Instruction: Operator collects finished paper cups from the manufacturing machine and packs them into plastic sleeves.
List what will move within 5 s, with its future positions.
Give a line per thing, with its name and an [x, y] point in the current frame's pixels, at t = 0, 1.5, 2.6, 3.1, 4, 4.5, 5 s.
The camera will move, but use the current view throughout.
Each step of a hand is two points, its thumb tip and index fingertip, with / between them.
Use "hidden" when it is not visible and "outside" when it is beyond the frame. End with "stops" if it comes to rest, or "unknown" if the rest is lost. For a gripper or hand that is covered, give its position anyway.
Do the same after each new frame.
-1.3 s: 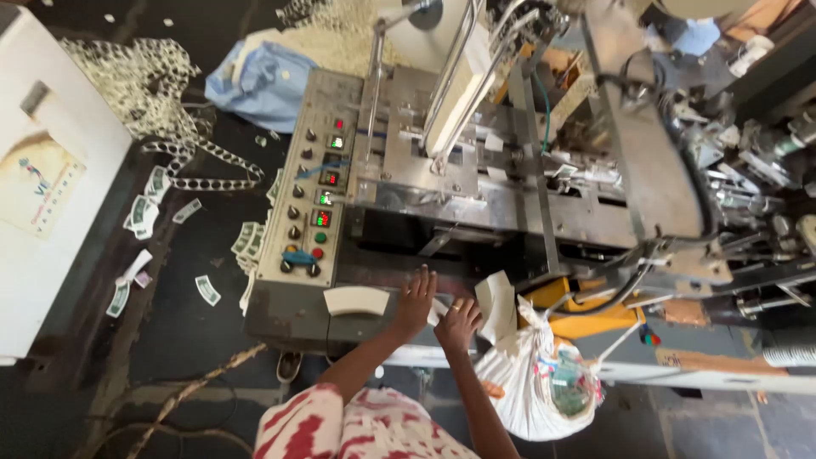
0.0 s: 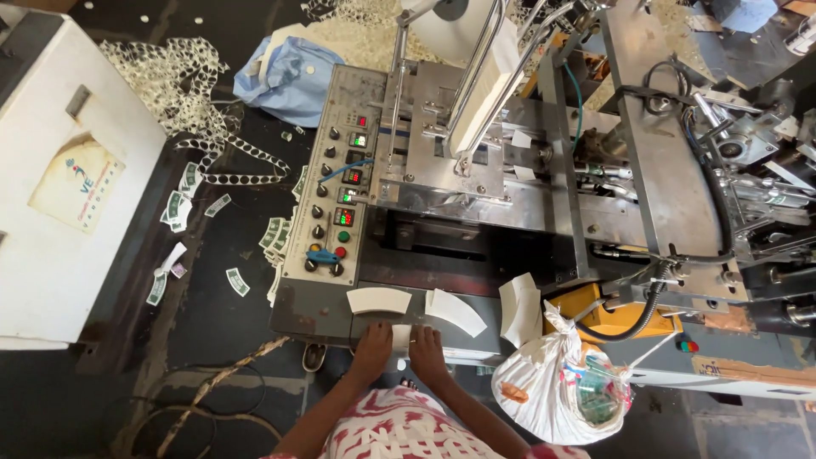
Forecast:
stack of curved white paper cup blanks: [455, 311] [437, 314] stops
left hand: [383, 349]/[388, 330] [420, 320]/[434, 299] [351, 311]/[350, 300] [344, 314]/[344, 297] [363, 350]/[362, 335] [356, 350]/[361, 328] [362, 349]/[368, 333]
right hand: [421, 350]/[416, 331] [450, 327]/[449, 302] [485, 352]/[483, 338] [492, 332]/[501, 322] [382, 354]/[383, 330] [395, 356]/[393, 326] [404, 350]/[402, 327]

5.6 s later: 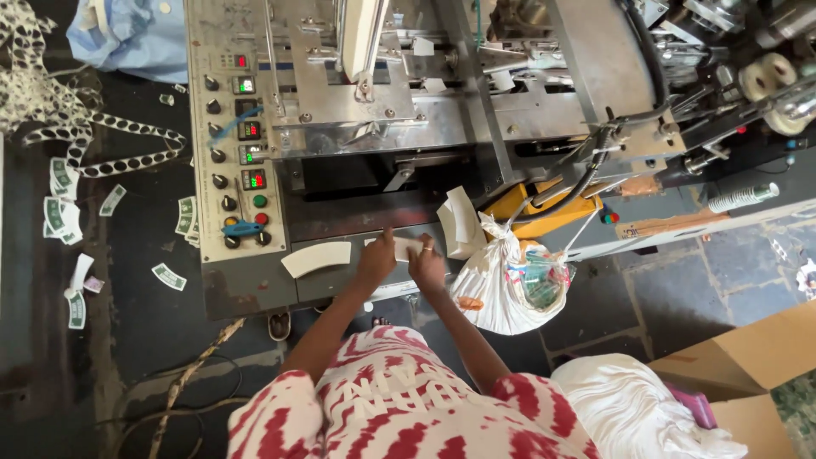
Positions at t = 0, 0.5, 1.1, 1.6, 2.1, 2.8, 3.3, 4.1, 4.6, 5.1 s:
stack of curved white paper cup blanks: [404, 249] [390, 242] [390, 242] [390, 242] [390, 242] [371, 252] [394, 243] [394, 243] [387, 238] [393, 247]
left hand: [394, 248]/[392, 226] [287, 260]/[286, 246] [306, 268]/[296, 252] [329, 304]/[328, 279] [342, 277]/[342, 259] [342, 249]/[335, 237] [302, 274]/[301, 256] [329, 303]/[328, 285] [365, 235]/[352, 216] [380, 260]/[379, 217]
right hand: [409, 250]/[421, 237] [329, 263]/[321, 245] [344, 254]/[333, 242] [365, 292]/[358, 268] [374, 257]/[376, 250] [380, 249]/[386, 250] [333, 259]/[323, 247] [362, 290]/[357, 277] [401, 235]/[406, 226] [395, 258]/[409, 229]

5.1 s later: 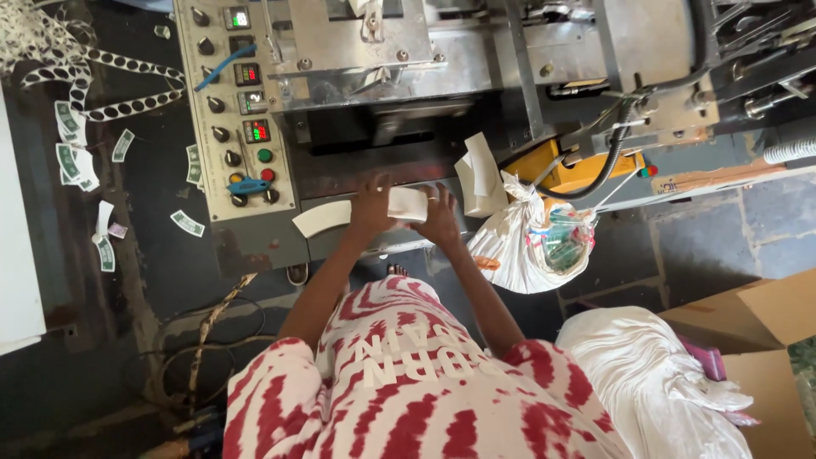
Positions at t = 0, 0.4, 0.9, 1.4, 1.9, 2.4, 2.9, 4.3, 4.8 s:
stack of curved white paper cup blanks: [407, 204] [411, 209] [417, 225] [403, 207] [408, 219] [407, 211] [411, 220] hidden hidden
left hand: [393, 219]/[391, 173] [386, 215]/[392, 197] [391, 244]/[402, 200] [385, 222]/[378, 186] [390, 239]/[386, 213] [403, 230]/[396, 202] [400, 239]/[401, 212] unknown
right hand: [409, 217]/[425, 186] [413, 222]/[423, 194] [426, 241]/[441, 216] [420, 219]/[432, 187] [418, 229]/[426, 196] [407, 231]/[436, 184] [413, 234]/[426, 200] stops

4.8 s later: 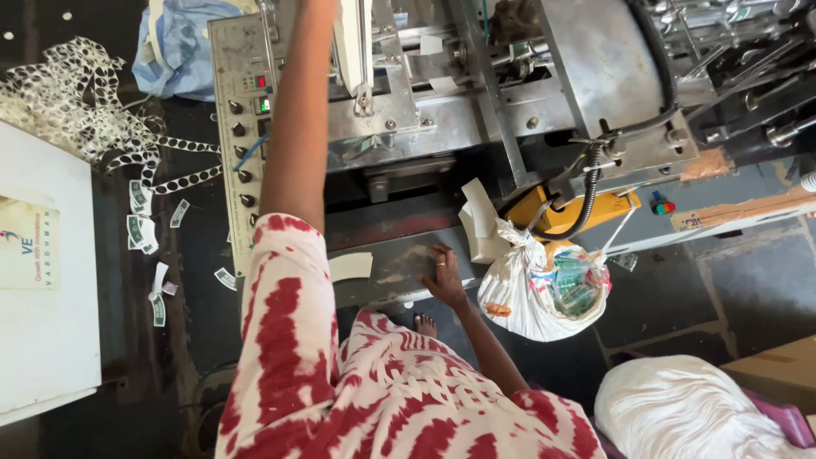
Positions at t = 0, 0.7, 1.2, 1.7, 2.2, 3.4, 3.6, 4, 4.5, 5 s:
stack of curved white paper cup blanks: [348, 266] [348, 266] [348, 266] [348, 266] [362, 255] [315, 283] stops
thin bunch of curved white paper cup blanks: hidden hidden hidden hidden hidden [384, 287] [385, 287] [384, 288] [391, 274] [420, 259]
right hand: [418, 276]/[430, 246] [414, 276]/[424, 246] [415, 274]/[421, 245] [416, 271]/[422, 243] [391, 252]/[387, 238] [403, 301]/[392, 284] [401, 301]/[389, 283] [402, 301]/[391, 276] [396, 290]/[398, 276] [424, 266]/[426, 255]

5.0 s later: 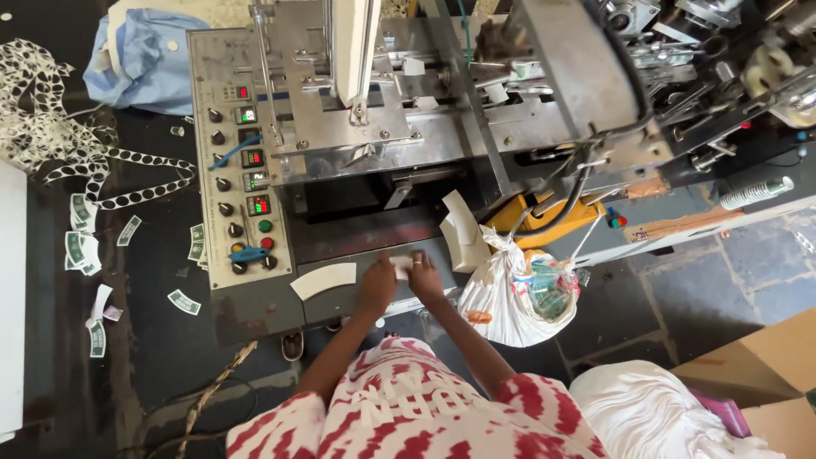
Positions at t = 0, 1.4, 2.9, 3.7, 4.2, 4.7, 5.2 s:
stack of curved white paper cup blanks: [323, 278] [323, 278] [323, 289] [340, 303] [369, 272] [381, 277] [399, 293]
left hand: [393, 269]/[382, 256] [345, 320]/[344, 297] [323, 315]/[321, 294] [340, 327]/[340, 311] [381, 272]/[373, 263] [371, 291]/[376, 265] [380, 302]/[390, 282]
right hand: [407, 270]/[409, 260] [380, 306]/[371, 285] [349, 308]/[340, 290] [376, 311]/[367, 295] [401, 268]/[404, 263] [395, 295]/[393, 264] [412, 306]/[419, 295]

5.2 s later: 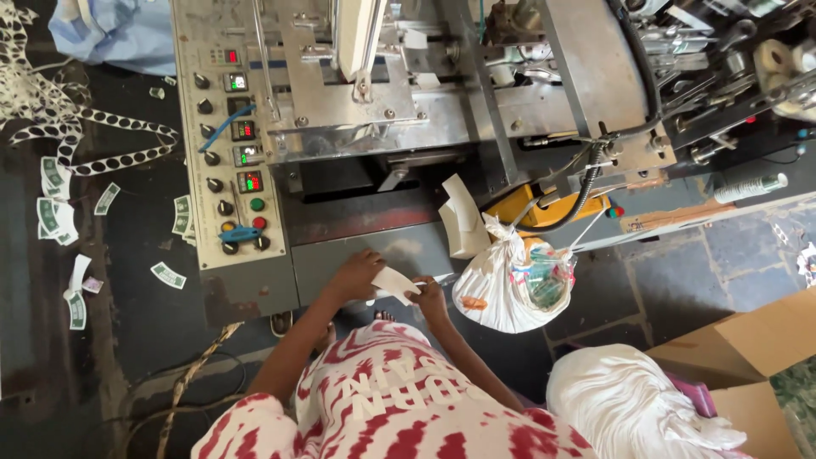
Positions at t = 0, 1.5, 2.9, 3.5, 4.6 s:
stack of curved white paper cup blanks: [395, 283] [369, 272] hidden outside outside
left hand: [371, 288]/[382, 267] [348, 287]/[349, 275] outside outside outside
right hand: [405, 292]/[412, 280] [390, 270]/[397, 252] outside outside outside

